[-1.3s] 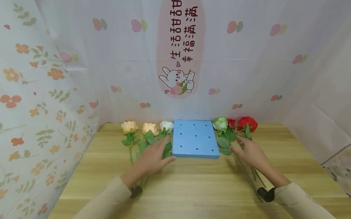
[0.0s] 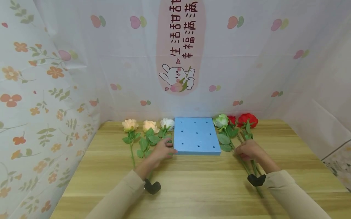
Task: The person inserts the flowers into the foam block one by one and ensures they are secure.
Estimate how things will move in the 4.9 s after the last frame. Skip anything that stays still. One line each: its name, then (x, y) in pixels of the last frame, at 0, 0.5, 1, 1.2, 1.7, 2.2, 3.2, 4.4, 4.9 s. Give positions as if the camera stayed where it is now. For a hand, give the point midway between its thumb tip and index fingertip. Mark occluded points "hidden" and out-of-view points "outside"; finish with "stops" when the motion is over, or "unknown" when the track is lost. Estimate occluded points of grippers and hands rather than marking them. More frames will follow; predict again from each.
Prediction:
pale green rose: (221, 121) (221, 121) (221, 121) (223, 118) (228, 98) (239, 78) (245, 63) (229, 70) (224, 69)
blue foam block with holes: (196, 135) (197, 135) (197, 135) (197, 135) (198, 139) (199, 143) (201, 148) stops
left hand: (176, 145) (179, 145) (178, 143) (178, 144) (178, 147) (179, 152) (179, 158) stops
right hand: (238, 153) (237, 154) (237, 152) (237, 150) (237, 139) (237, 125) (228, 106) (220, 109) (223, 109)

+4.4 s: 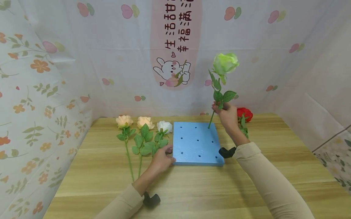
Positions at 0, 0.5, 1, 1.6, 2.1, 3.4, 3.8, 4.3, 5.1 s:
pale green rose: (225, 64) (220, 63) (217, 59) stops
small dark red rose: (226, 116) (226, 116) (226, 116) (226, 116) (226, 116) (228, 105) (237, 94) (246, 84) (250, 72)
right hand: (217, 104) (219, 104) (229, 108) (234, 120) (236, 125) (236, 124) (238, 114) (244, 107) (241, 100)

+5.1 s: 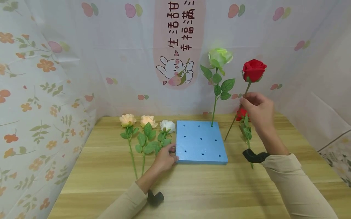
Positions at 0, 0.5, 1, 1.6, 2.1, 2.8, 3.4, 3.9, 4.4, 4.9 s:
small dark red rose: (254, 70) (245, 72) (240, 74) (236, 79) (237, 79) (239, 76) stops
right hand: (245, 98) (235, 98) (233, 100) (230, 103) (230, 103) (230, 105) (235, 103) (250, 108) (254, 117) (254, 127)

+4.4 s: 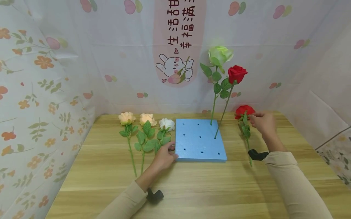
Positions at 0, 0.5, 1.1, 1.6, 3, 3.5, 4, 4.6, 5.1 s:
large bright red rose: (245, 111) (245, 111) (244, 112) (243, 112) hidden (281, 74) (272, 65) (235, 65) (213, 72)
right hand: (253, 115) (252, 125) (248, 133) (247, 137) unknown

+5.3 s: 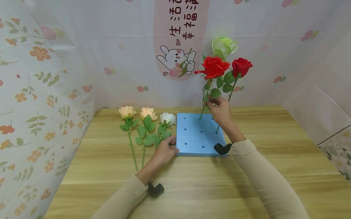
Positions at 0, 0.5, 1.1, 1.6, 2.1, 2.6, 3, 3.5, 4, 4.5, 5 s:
large bright red rose: (214, 67) (212, 66) (209, 66) (212, 63) (206, 64) (199, 63) (193, 64) (189, 65) stops
left hand: (179, 143) (179, 144) (180, 143) (179, 144) (179, 144) (179, 144) (179, 144) (179, 144) (175, 135) (165, 130) (160, 140)
right hand: (208, 100) (207, 99) (205, 99) (205, 97) (202, 97) (201, 96) (200, 96) (199, 96) (208, 96) (222, 110) (233, 124)

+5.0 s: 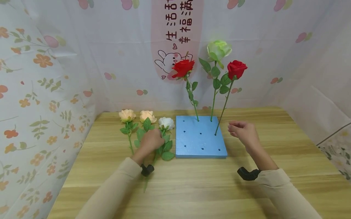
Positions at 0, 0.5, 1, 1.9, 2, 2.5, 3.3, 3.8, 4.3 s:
white rose: (166, 123) (168, 124) (165, 106) (125, 73) (126, 74) (130, 76) (136, 75) (142, 74) (143, 72)
blue foam block with holes: (200, 136) (200, 136) (201, 136) (196, 136) (195, 136) (191, 137) (189, 136) stops
left hand: (160, 142) (162, 143) (162, 126) (144, 93) (145, 92) (149, 92) (152, 92) (156, 92) (156, 92)
right hand: (231, 125) (225, 133) (223, 137) (219, 135) (218, 135) (214, 136) (211, 136) stops

